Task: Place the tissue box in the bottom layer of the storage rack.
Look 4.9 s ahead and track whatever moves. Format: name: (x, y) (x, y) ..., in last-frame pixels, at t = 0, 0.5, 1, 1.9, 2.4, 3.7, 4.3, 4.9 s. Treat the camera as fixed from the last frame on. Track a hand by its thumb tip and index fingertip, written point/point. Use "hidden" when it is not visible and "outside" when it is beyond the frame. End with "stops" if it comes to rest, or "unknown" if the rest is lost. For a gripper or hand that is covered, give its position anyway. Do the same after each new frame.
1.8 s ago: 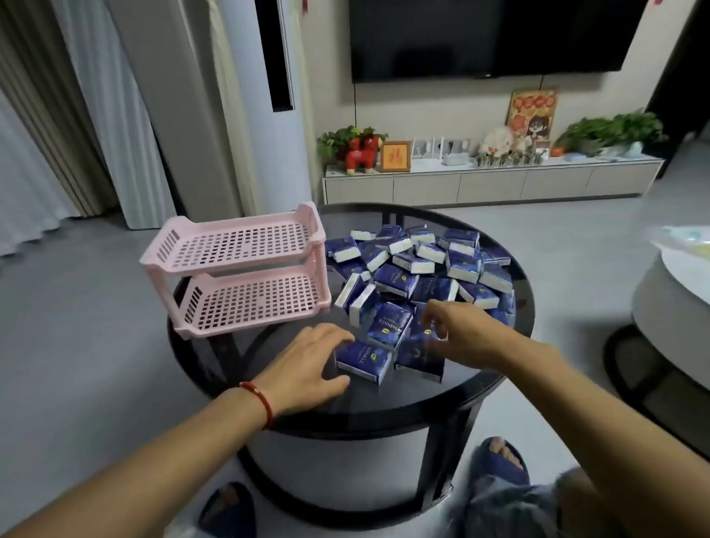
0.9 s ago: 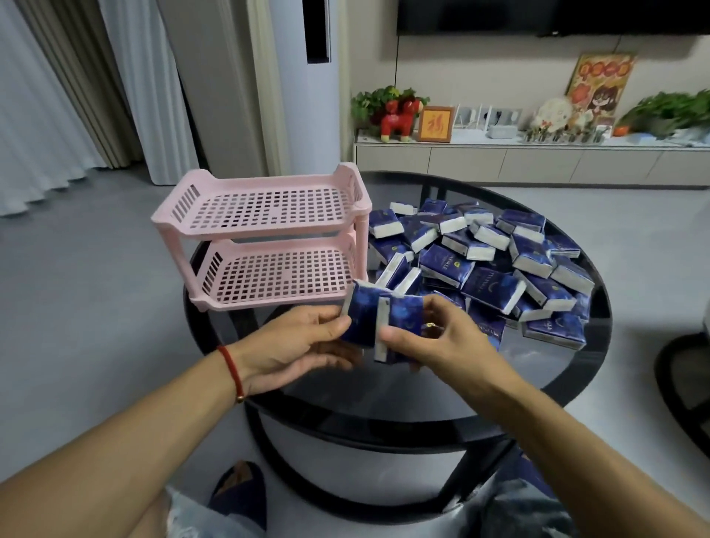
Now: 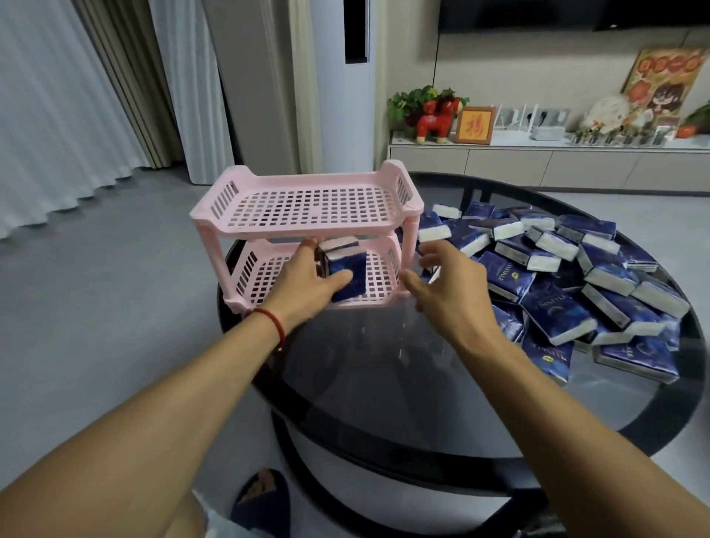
blue pocket tissue pack: (336, 247) (363, 233) hidden hidden hidden hidden hidden hidden
blue pocket tissue pack: (347, 274) (371, 257) (374, 251) (382, 253) stops
blue pocket tissue pack: (507, 324) (507, 324) (507, 324) (507, 324) (475, 350) (440, 353) (424, 340) (394, 320)
blue pocket tissue pack: (548, 357) (548, 357) (548, 357) (548, 357) hidden (523, 390) (449, 362) (395, 350)
left hand: (350, 276)/(334, 250) (363, 275)/(359, 237) (370, 266)/(369, 233) (338, 286)/(335, 256) (459, 351)/(446, 319) (432, 361)/(430, 334) (429, 362)/(437, 331) (396, 370)/(396, 310)
right hand: (403, 269)/(418, 246) (401, 255)/(403, 255) (403, 254)/(403, 252) (513, 275)/(502, 268) (452, 381)/(470, 299) (500, 426)/(502, 339) (464, 331)/(463, 344) (399, 352)/(397, 300)

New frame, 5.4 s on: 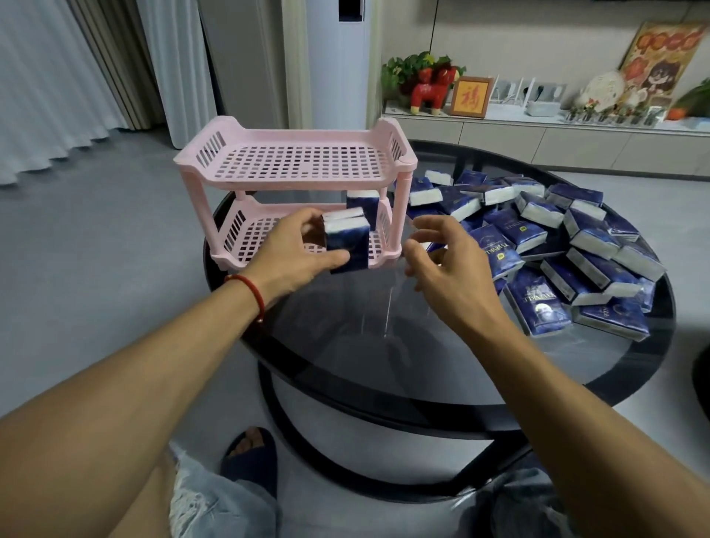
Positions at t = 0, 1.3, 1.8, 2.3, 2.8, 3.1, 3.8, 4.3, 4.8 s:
blue pocket tissue pack: (343, 216) (362, 201) stops
blue pocket tissue pack: (348, 244) (371, 217) (374, 217) (373, 209) stops
blue pocket tissue pack: (538, 303) (538, 303) (538, 303) (526, 289) (485, 316) (416, 302) (418, 290) (401, 280) (384, 285)
blue pocket tissue pack: (496, 251) (496, 251) (496, 251) (496, 251) (496, 251) (496, 252) (492, 287) (428, 306) (379, 315)
left hand: (346, 258)/(335, 223) (370, 242)/(355, 214) (371, 243)/(353, 212) (364, 241)/(342, 214) (458, 305)/(438, 281) (415, 313)/(418, 287) (411, 294)/(425, 247) (403, 321)/(415, 255) (377, 330)/(379, 281)
right hand: (409, 240)/(415, 219) (393, 235)/(396, 216) (409, 254)/(410, 224) (506, 292)/(524, 273) (487, 350)/(474, 288) (479, 274)/(484, 244) (507, 244)/(483, 273) (413, 291)/(432, 261) (374, 320)/(382, 276)

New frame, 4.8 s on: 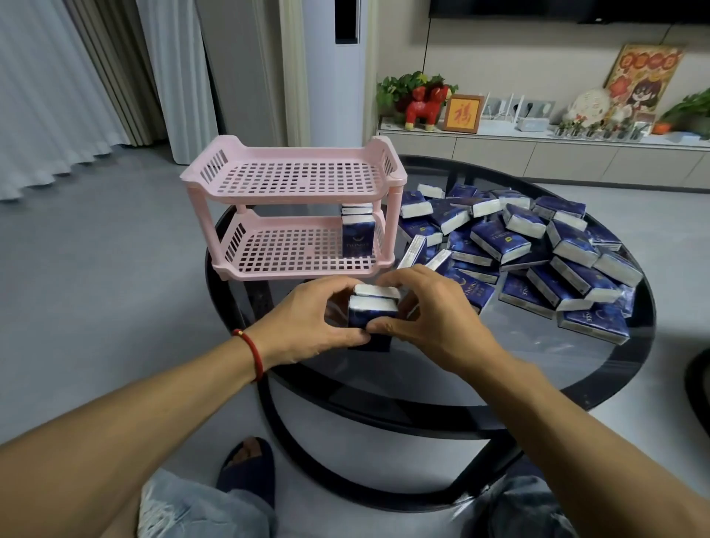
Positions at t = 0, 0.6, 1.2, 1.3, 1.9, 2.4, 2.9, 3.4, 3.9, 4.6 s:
blue pocket tissue pack: (376, 292) (348, 218) (360, 224) stops
blue pocket tissue pack: (372, 319) (349, 243) (361, 244) (361, 243) (360, 241) (360, 241) (367, 231) stops
blue pocket tissue pack: (412, 253) (412, 253) hidden hidden hidden (405, 254) (435, 255) (394, 286) (372, 282) (362, 257)
left hand: (371, 335)/(373, 289) (350, 255)/(337, 222) (370, 262)/(347, 218) (370, 260)/(352, 220) (367, 260)/(358, 215) (369, 262)/(355, 217) (339, 269)/(339, 241) (374, 285)/(381, 254) (355, 287)/(365, 243) (360, 265)/(366, 238)
right hand: (368, 326)/(376, 284) (399, 252)/(402, 224) (385, 240)/(390, 233) (394, 233)/(392, 232) (378, 252)/(384, 227) (389, 272)/(405, 221) (445, 290)/(443, 227) (416, 311)/(394, 249) (394, 300)/(385, 265) (394, 248)/(385, 257)

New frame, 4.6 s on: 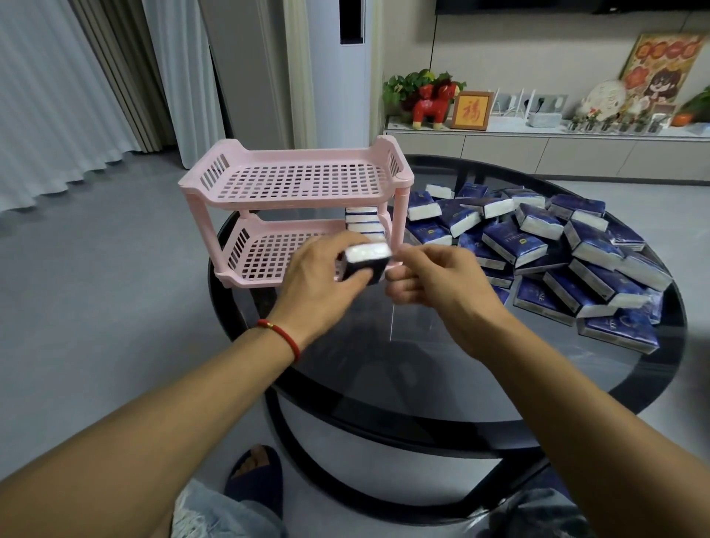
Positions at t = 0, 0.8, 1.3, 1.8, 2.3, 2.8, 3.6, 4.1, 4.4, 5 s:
blue pocket tissue pack: (425, 281) (425, 281) (425, 281) (425, 281) (425, 281) (425, 281) (405, 293) (399, 306) (393, 297) (365, 272)
blue pocket tissue pack: (492, 294) (492, 294) (492, 294) (492, 294) (492, 294) (492, 294) (478, 296) (470, 297) (461, 291) (372, 299)
left hand: (364, 272)/(370, 243) (356, 258)/(359, 229) (360, 260)/(346, 217) (368, 273)/(356, 228) (365, 277)/(361, 222) (368, 277)/(358, 220) (392, 309)/(382, 287) (402, 314)/(394, 273) (398, 308)/(394, 265) (366, 307)/(373, 257)
right hand: (400, 254)/(391, 263) (401, 250)/(402, 225) (380, 259)/(391, 235) (411, 208)/(395, 220) (428, 181)/(391, 218) (421, 184)/(394, 207) (428, 314)/(423, 307) (478, 317)/(467, 271) (453, 319)/(475, 293) (359, 320)/(392, 273)

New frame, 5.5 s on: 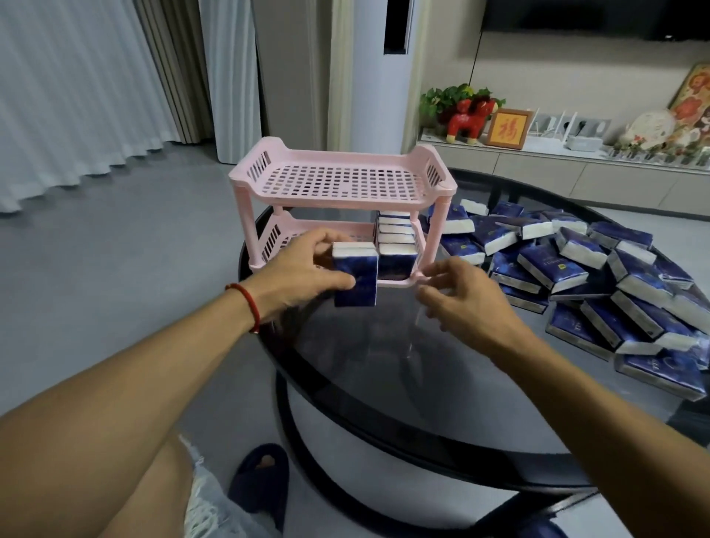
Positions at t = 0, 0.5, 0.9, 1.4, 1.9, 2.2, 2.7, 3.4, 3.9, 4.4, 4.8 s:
blue pocket tissue pack: (354, 246) (351, 210) (363, 204) hidden hidden hidden hidden hidden hidden hidden hidden
blue pocket tissue pack: (356, 277) (352, 235) (363, 228) (364, 226) stops
blue pocket tissue pack: (639, 278) (639, 278) (639, 278) (639, 278) (639, 278) (639, 278) (667, 278) (500, 306) (480, 296) (467, 294) (424, 287)
blue pocket tissue pack: (689, 310) (689, 310) (689, 310) (689, 310) (689, 310) (689, 310) (690, 308) (692, 305) (655, 293) (501, 314) (445, 303)
left hand: (349, 285)/(350, 249) (352, 235)/(342, 215) (359, 239)/(355, 211) (360, 241)/(354, 210) (347, 233)/(333, 207) (341, 274)/(345, 251) (463, 308)/(485, 301) (502, 311)/(496, 278) (485, 298)/(474, 271) (450, 305)/(484, 280) (435, 330)/(429, 271)
right hand: (414, 286)/(423, 272) (421, 251)/(426, 248) (425, 249)/(428, 251) (426, 251)/(428, 248) (428, 266)/(439, 248) (483, 305)/(479, 293) (661, 280)/(667, 266) outside/(705, 308) (706, 291)/(671, 292) (515, 286)/(510, 271) (444, 294)/(456, 249)

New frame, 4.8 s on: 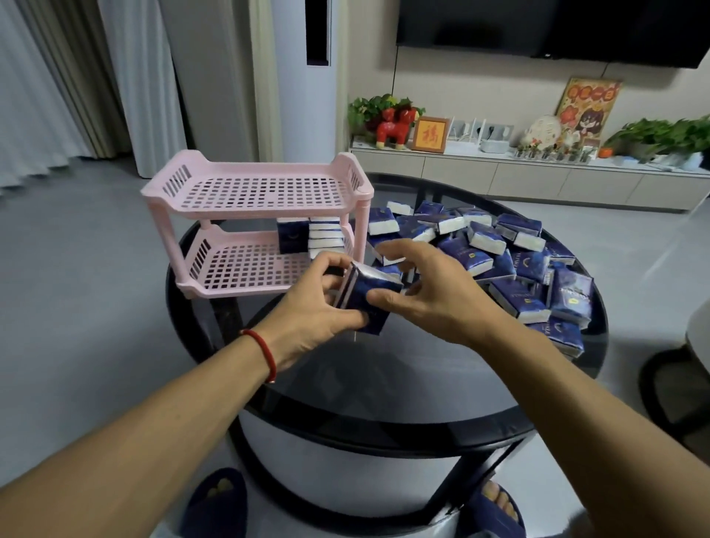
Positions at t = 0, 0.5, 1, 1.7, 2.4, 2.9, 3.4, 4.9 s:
blue pocket tissue pack: (352, 286) (335, 286) (290, 244) (290, 227) stops
blue pocket tissue pack: (372, 298) (335, 316) (292, 276) (292, 250) stops
blue pocket tissue pack: (466, 256) (466, 256) (466, 256) (466, 256) (466, 256) (466, 256) (448, 254) (388, 303)
blue pocket tissue pack: (519, 301) (519, 301) (519, 301) (519, 301) (519, 301) (519, 301) (519, 301) (496, 299)
left hand: (366, 325)/(356, 270) (336, 327)/(333, 282) (289, 286)/(280, 252) (293, 258)/(280, 235) (293, 256)/(288, 241) (296, 263)/(283, 241) (289, 293)/(277, 265) (395, 308)/(392, 296)
right hand: (369, 290)/(377, 248) (337, 318)/(342, 280) (337, 273)/(338, 256) (345, 264)/(353, 247) (345, 276)/(350, 252) (346, 277)/(353, 248) (440, 262)/(441, 233) (494, 321)/(507, 286)

